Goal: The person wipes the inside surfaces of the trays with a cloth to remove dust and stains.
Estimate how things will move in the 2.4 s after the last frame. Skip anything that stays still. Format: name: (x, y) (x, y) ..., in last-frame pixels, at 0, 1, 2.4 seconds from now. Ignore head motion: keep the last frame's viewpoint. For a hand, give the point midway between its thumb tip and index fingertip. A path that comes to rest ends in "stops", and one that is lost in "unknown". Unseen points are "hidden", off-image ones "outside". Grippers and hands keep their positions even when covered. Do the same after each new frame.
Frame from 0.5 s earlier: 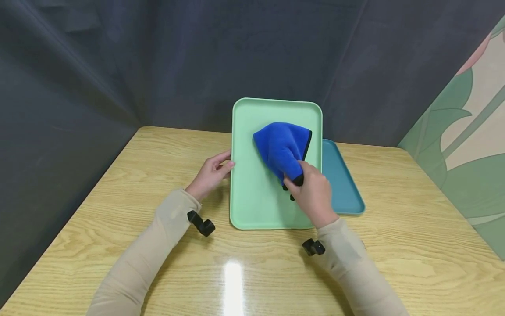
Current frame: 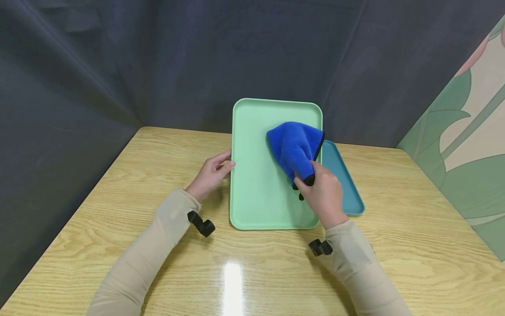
blue cloth with black trim: (295, 149) (264, 153) (293, 155)
right hand: (307, 172) (269, 178) (305, 179)

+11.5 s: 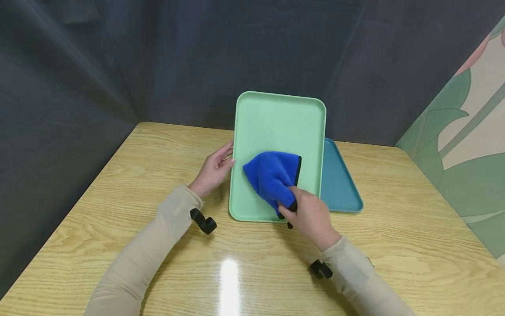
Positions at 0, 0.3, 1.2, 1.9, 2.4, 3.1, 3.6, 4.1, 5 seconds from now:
blue cloth with black trim: (274, 177) (289, 177) (270, 179) (263, 181) (281, 182) (285, 182) (263, 183) (260, 184) (291, 187)
right hand: (288, 202) (302, 200) (278, 206) (275, 208) (295, 206) (294, 205) (271, 212) (271, 213) (306, 210)

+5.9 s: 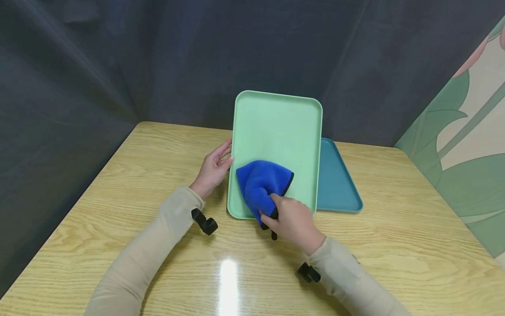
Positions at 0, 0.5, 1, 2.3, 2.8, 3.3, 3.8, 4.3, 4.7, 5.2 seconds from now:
blue cloth with black trim: (263, 186) (260, 187) (274, 188) (274, 187) (257, 188) (259, 192) (279, 191) (291, 193) (286, 192) (263, 191)
right hand: (271, 213) (271, 215) (290, 214) (283, 213) (267, 216) (274, 218) (295, 218) (308, 220) (296, 216) (274, 217)

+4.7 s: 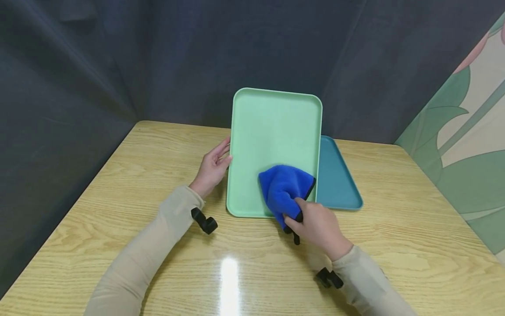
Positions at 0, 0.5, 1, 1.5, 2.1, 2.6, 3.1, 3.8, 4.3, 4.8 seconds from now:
blue cloth with black trim: (286, 190) (262, 190) (257, 192) (271, 194) (291, 195) (285, 195) (265, 197) (257, 199) (271, 200) (289, 201)
right hand: (296, 214) (274, 215) (270, 218) (287, 221) (307, 222) (293, 222) (275, 224) (271, 226) (288, 227) (307, 227)

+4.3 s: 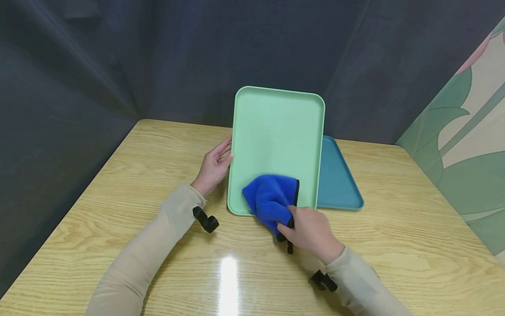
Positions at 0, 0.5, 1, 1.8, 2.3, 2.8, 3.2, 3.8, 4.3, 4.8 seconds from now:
blue cloth with black trim: (272, 199) (290, 200) (290, 200) (257, 202) (257, 203) (274, 203) (292, 203) (282, 203) (256, 203) (258, 204)
right hand: (289, 226) (308, 226) (304, 224) (273, 228) (272, 229) (293, 228) (310, 227) (294, 228) (270, 229) (275, 228)

